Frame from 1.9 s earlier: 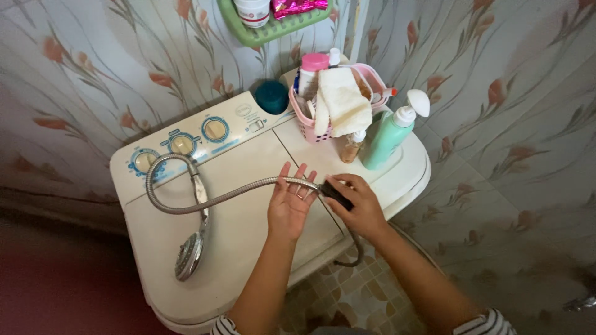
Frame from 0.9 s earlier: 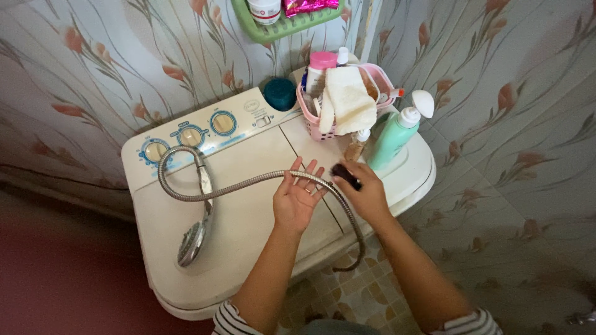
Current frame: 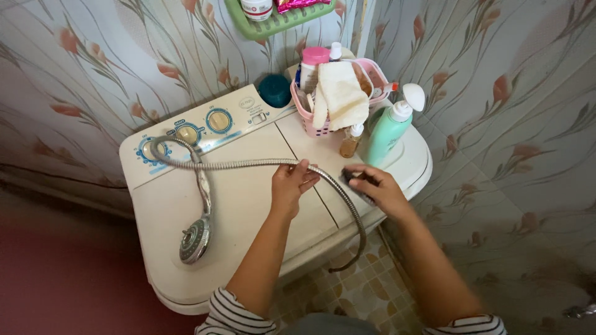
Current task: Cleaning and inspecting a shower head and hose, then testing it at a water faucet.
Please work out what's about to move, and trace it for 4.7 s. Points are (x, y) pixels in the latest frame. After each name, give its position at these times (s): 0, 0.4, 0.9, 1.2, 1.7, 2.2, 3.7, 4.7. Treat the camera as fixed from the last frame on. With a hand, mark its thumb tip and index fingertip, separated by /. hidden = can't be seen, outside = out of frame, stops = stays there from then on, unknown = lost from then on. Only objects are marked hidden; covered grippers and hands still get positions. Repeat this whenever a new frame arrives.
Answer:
chrome shower head with metal hose: (259, 162) (266, 156) (267, 157) (265, 157) (265, 156) (264, 153) (268, 142) (272, 136)
black scrub brush with blue bristles: (358, 184) (328, 173) (330, 170) (345, 184) (368, 182) (342, 191) (349, 174) (334, 166)
left hand: (303, 162)/(305, 164) (310, 154)/(313, 160) (307, 154)/(312, 157) (300, 153)/(304, 157) (301, 152)/(305, 155) (308, 158)/(310, 158) (309, 155)/(318, 151) (314, 154)/(327, 150)
right hand: (352, 183)/(347, 169) (321, 180)/(329, 155) (322, 175)/(329, 152) (336, 189)/(344, 167) (359, 184)/(364, 166) (335, 197)/(333, 179) (340, 177)/(348, 154) (326, 171)/(334, 147)

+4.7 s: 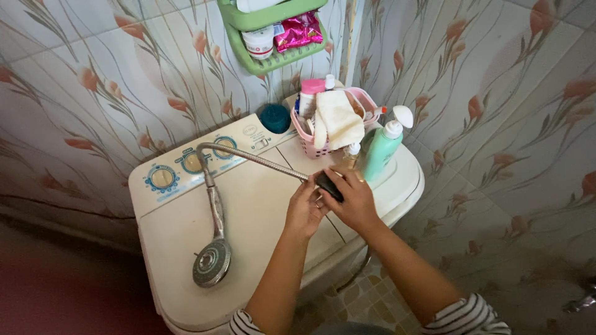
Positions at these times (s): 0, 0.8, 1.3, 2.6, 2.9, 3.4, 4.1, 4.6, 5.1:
chrome shower head with metal hose: (269, 164) (269, 161) (274, 154) (273, 152) (270, 154) (272, 157) (275, 155) (281, 153) (274, 155)
black scrub brush with blue bristles: (329, 186) (335, 203) (350, 202) (326, 183) (339, 193) (333, 192) (338, 199) (333, 193) (335, 202)
left hand: (309, 178)/(321, 174) (306, 175)/(315, 174) (297, 170)/(306, 169) (302, 174)/(310, 172) (300, 174)/(307, 172) (294, 170)/(304, 170) (295, 171)/(299, 166) (306, 172)/(302, 171) (299, 169)/(299, 170)
right hand: (322, 192)/(327, 168) (330, 214)/(326, 191) (342, 212)/(341, 189) (319, 189)/(323, 166) (332, 199)/(337, 176) (325, 198)/(329, 176) (330, 205)/(333, 182) (325, 199)/(332, 176) (328, 206)/(332, 183)

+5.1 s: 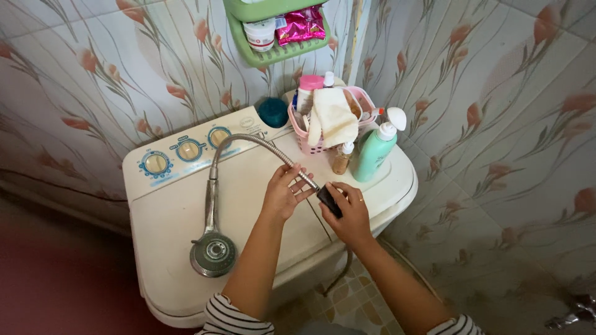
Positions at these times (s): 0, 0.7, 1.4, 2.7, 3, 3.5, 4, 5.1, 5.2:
chrome shower head with metal hose: (273, 150) (276, 156) (278, 156) (275, 159) (283, 161) stops
black scrub brush with blue bristles: (329, 202) (314, 190) (325, 212) (331, 208) (317, 194) (318, 193) (323, 214) (317, 188) (311, 175)
right hand: (322, 206)/(328, 183) (308, 196)/(311, 172) (318, 222)/(316, 201) (325, 212)/(330, 192) (311, 199)/(315, 177) (314, 199)/(318, 177) (315, 222)/(314, 198) (309, 192)/(316, 169) (304, 178)/(311, 156)

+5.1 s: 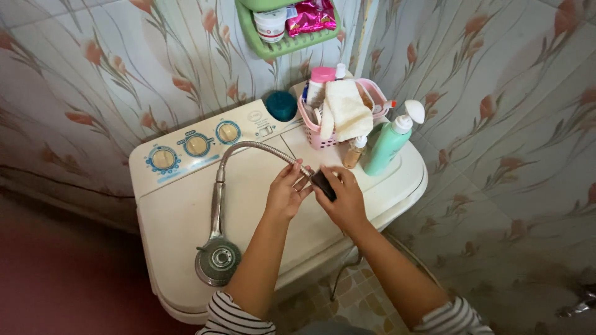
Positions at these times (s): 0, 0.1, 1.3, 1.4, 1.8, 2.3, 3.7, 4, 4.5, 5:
chrome shower head with metal hose: (286, 157) (286, 157) (286, 160) (286, 162) (286, 160) (287, 163) (290, 168) stops
black scrub brush with blue bristles: (324, 185) (318, 172) (331, 210) (332, 212) (312, 174) (312, 177) (349, 199) (341, 189) (322, 193) (329, 194)
left hand: (296, 165)/(300, 162) (299, 167)/(305, 162) (292, 163)/(297, 161) (293, 165)/(293, 166) (299, 172)/(301, 166) (302, 178)/(303, 171) (295, 171)/(294, 167) (290, 173)/(286, 163) (287, 173)/(284, 168) (283, 169)/(284, 164)
right hand: (316, 188)/(322, 165) (310, 175)/(318, 152) (323, 218)/(322, 193) (323, 220)/(321, 195) (304, 178)/(308, 156) (304, 182)/(308, 158) (340, 202)/(344, 181) (332, 193)/(334, 172) (313, 197)/(319, 175) (319, 198)/(326, 177)

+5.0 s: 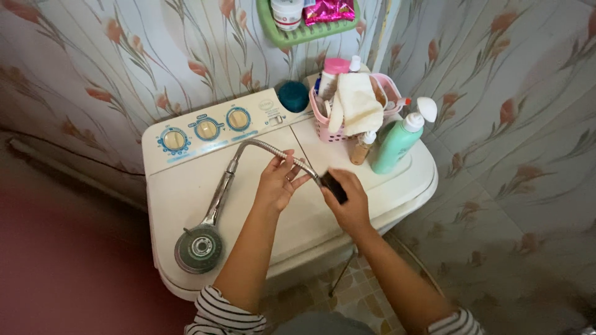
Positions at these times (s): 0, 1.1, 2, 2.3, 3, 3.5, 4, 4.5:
chrome shower head with metal hose: (294, 161) (297, 158) (305, 155) (312, 161) (315, 168) (319, 167) (323, 167) (325, 167)
black scrub brush with blue bristles: (333, 187) (339, 196) (365, 203) (366, 196) (341, 182) (344, 185) (349, 184) (349, 184)
left hand: (289, 158)/(291, 153) (286, 154)/(284, 146) (270, 144)/(275, 139) (291, 152)/(287, 148) (307, 164)/(302, 160) (312, 165)/(306, 160) (316, 163)/(313, 159) (319, 164)/(316, 159)
right hand: (323, 190)/(332, 170) (338, 192)/(337, 179) (363, 194)/(345, 186) (364, 186)/(353, 177) (332, 186)/(337, 165) (335, 188)/(342, 166) (341, 187)/(349, 166) (342, 187)/(349, 165)

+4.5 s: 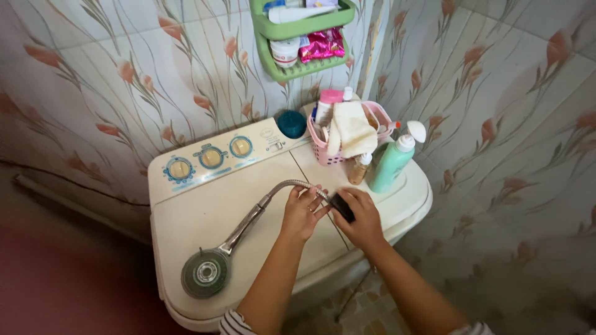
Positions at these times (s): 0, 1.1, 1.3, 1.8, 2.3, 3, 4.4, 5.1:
chrome shower head with metal hose: (319, 193) (322, 195) (323, 193) (327, 194) (322, 193) (319, 192) (320, 195) (321, 207)
black scrub brush with blue bristles: (342, 207) (348, 224) (344, 231) (372, 226) (361, 211) (338, 212) (336, 210) (360, 217)
left hand: (313, 190)/(309, 186) (316, 183)/(313, 187) (312, 179)/(309, 184) (317, 191)/(320, 184) (310, 181)/(310, 182) (304, 177)/(304, 182) (311, 186)/(310, 192) (312, 201)/(312, 201)
right hand: (335, 211)/(340, 190) (343, 232)/(338, 211) (338, 239)/(337, 219) (367, 224)/(351, 223) (355, 204)/(339, 201) (330, 215)/(338, 193) (329, 216)/(332, 196) (353, 217)/(358, 201)

